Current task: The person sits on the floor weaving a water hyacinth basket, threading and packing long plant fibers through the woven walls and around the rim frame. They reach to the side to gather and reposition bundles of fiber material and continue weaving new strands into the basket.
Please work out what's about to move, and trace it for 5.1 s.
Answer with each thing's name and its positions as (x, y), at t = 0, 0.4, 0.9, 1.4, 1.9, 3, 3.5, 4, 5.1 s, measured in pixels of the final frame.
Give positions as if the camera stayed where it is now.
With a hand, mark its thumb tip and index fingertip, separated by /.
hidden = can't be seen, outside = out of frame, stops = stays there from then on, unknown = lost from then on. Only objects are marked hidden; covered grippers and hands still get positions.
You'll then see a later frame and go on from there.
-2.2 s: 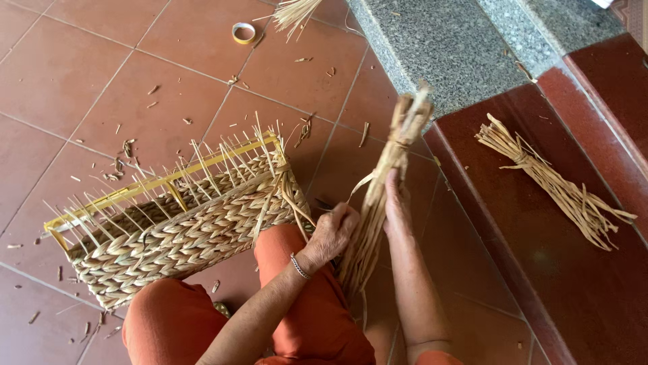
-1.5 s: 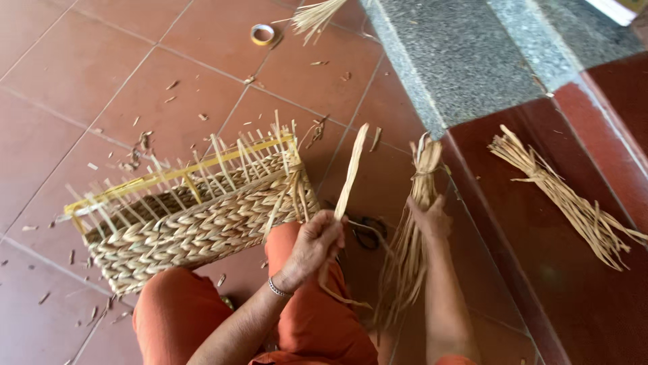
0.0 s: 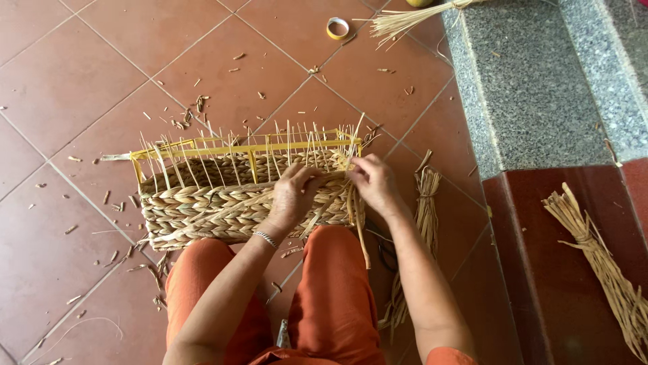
long water hyacinth strand: (265, 199) (282, 188) (280, 185) (268, 181) (271, 176) (273, 250) (289, 241) (272, 186) (218, 149)
left hand: (318, 178)/(318, 174) (339, 177)/(338, 174) (341, 184)/(343, 173) (346, 214)/(361, 209) (299, 154)/(299, 155) (337, 202)/(332, 177) (299, 190)/(301, 180) (324, 206)/(310, 186) (302, 182)/(304, 181)
right hand: (352, 171)/(353, 163) (357, 178)/(357, 175) (352, 167)/(353, 163) (342, 165)/(336, 164) (339, 175)/(335, 167) (335, 168)/(333, 169) (331, 167)/(337, 169) (330, 161)/(324, 159) (329, 172)/(329, 167)

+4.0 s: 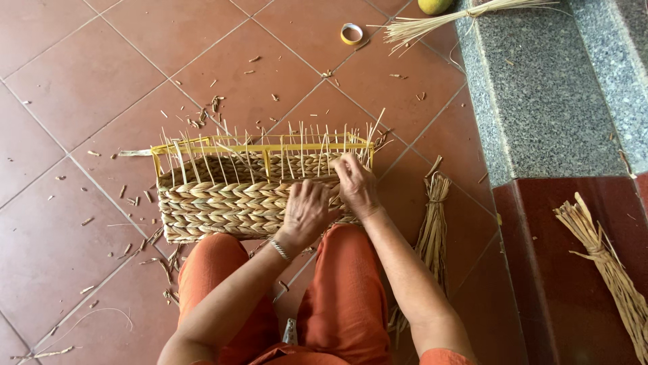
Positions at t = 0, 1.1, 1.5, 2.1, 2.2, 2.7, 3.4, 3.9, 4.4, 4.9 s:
long water hyacinth strand: (283, 189) (232, 151) (265, 124) (266, 136) (254, 117) (302, 226) (264, 220) (253, 192) (291, 152) (246, 258)
left hand: (334, 209)/(321, 190) (313, 185)/(315, 185) (315, 175)/(320, 173) (324, 161)/(322, 164) (315, 170)/(319, 173) (295, 181)/(302, 158) (307, 204)/(297, 188) (292, 182)/(296, 177) (315, 170)/(315, 162) (313, 195)/(319, 190)
right hand: (342, 165)/(335, 163) (340, 176)/(340, 171) (340, 172)/(345, 174) (343, 172)/(342, 167) (341, 171)/(341, 167) (331, 177)/(335, 176) (333, 166)/(328, 160) (326, 182)/(322, 174) (333, 178)/(327, 168) (324, 176)/(324, 172)

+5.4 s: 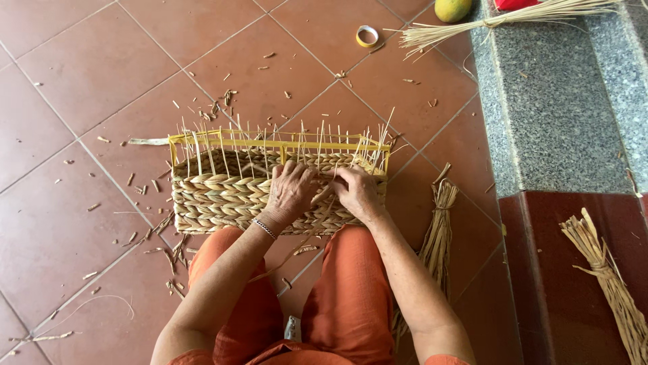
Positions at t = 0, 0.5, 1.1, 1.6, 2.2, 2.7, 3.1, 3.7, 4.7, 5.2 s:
tied bundle of water hyacinth fibers: (437, 246) (437, 246) (437, 246) (437, 246) (437, 246) (434, 266) (439, 255) (454, 235) (466, 259) (451, 255)
woven basket with yellow frame: (278, 187) (278, 186) (278, 187) (277, 187) (269, 199) (266, 195) (274, 196) stops
long water hyacinth strand: (295, 250) (298, 253) (295, 255) (286, 268) stops
left hand: (322, 189)/(314, 172) (325, 183)/(324, 175) (330, 188)/(322, 181) (312, 183)/(307, 184) (291, 199)/(286, 196) (279, 203)/(274, 199) (291, 207)/(292, 193) (433, 246)/(424, 229) (416, 255)/(414, 251) (404, 264)/(402, 255)
right hand: (333, 183)/(332, 175) (334, 183)/(336, 176) (337, 175)/(340, 176) (334, 166)/(335, 166) (430, 230)/(433, 228) (410, 260)/(441, 258) (429, 257)/(428, 251) (416, 265)/(424, 252) (493, 223)/(473, 210) (496, 223)/(469, 212)

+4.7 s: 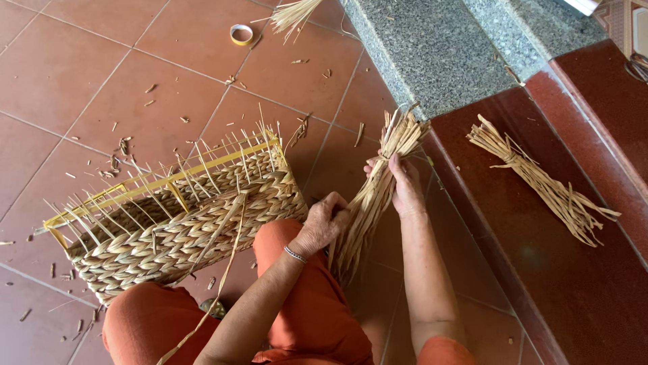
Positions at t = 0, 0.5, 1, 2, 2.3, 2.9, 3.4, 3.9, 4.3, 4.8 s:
tied bundle of water hyacinth fibers: (374, 196) (374, 199) (420, 198) (366, 211) stops
woven basket with yellow frame: (184, 223) (184, 223) (184, 223) (184, 223) (184, 223) (185, 206) (190, 207) (197, 205) (184, 205) (195, 203)
long water hyacinth strand: (222, 285) (222, 285) (222, 285) (222, 285) (222, 285) (236, 273) (233, 273) (186, 220) (164, 200) (158, 148)
long water hyacinth strand: hidden (356, 216) (321, 232) (1, 356) (89, 308) (105, 287) stops
left hand: (349, 213)/(346, 210) (349, 226)/(344, 219) (320, 238)/(319, 235) (140, 245)/(112, 221) (224, 219)/(225, 218) (242, 184)/(238, 180) (247, 185)/(244, 177) (227, 216)/(224, 206) (199, 180)/(197, 177) (238, 178)/(229, 176)
right hand: (396, 155)/(381, 151) (405, 154)/(385, 155) (443, 141)/(431, 152) (245, 226)/(243, 225) (253, 209)/(250, 201) (256, 184)/(254, 180) (252, 169)/(251, 167) (242, 171)/(238, 173) (241, 184)/(239, 175) (245, 175)/(242, 171)

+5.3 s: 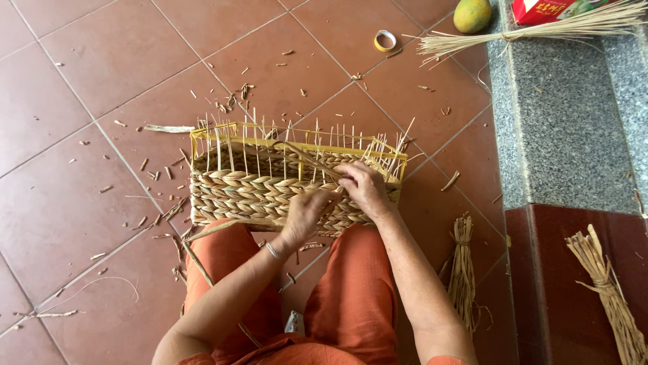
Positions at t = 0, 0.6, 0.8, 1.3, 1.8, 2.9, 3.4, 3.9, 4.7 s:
long water hyacinth strand: (289, 148) (279, 153) (266, 126) (287, 123) (269, 129) (278, 181) hidden hidden hidden
long water hyacinth strand: (208, 230) (203, 229) (203, 230) (201, 229) (209, 229) (225, 218) (206, 226) (204, 180) (210, 170)
left hand: (327, 195)/(334, 194) (326, 196)/(328, 185) (332, 191)/(328, 187) (340, 180)/(335, 168) (333, 197)/(340, 194) (263, 184)/(254, 182) (296, 199)/(302, 195) (308, 191)/(321, 182) (323, 191)/(323, 191)
right hand: (341, 180)/(341, 171) (338, 177)/(339, 172) (344, 177)/(344, 171) (346, 177)/(348, 171) (341, 178)/(343, 170) (334, 172)/(343, 164) (338, 185)/(329, 176) (335, 179)/(336, 174) (331, 179)/(331, 169)

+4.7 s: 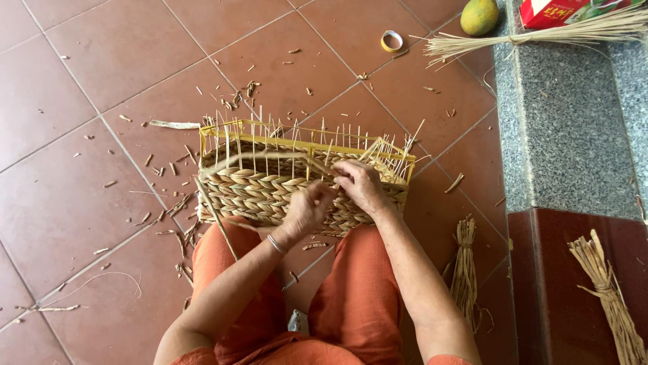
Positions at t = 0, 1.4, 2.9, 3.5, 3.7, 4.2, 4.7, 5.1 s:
long water hyacinth strand: (218, 167) (204, 185) (233, 210) (228, 215) (229, 216) (235, 214) (193, 208) (228, 76)
left hand: (329, 191)/(330, 191) (308, 221)/(298, 198) (330, 161)/(326, 163) (295, 179)/(302, 165) (290, 183)/(294, 180) (296, 202)/(305, 193) (277, 176)/(283, 171) (309, 164)/(311, 168)
right hand: (337, 179)/(337, 169) (334, 166)/(331, 160) (336, 176)/(330, 166) (325, 178)/(324, 176) (324, 174)/(328, 177) (323, 167)/(325, 156) (315, 182)/(312, 174) (323, 164)/(323, 158)

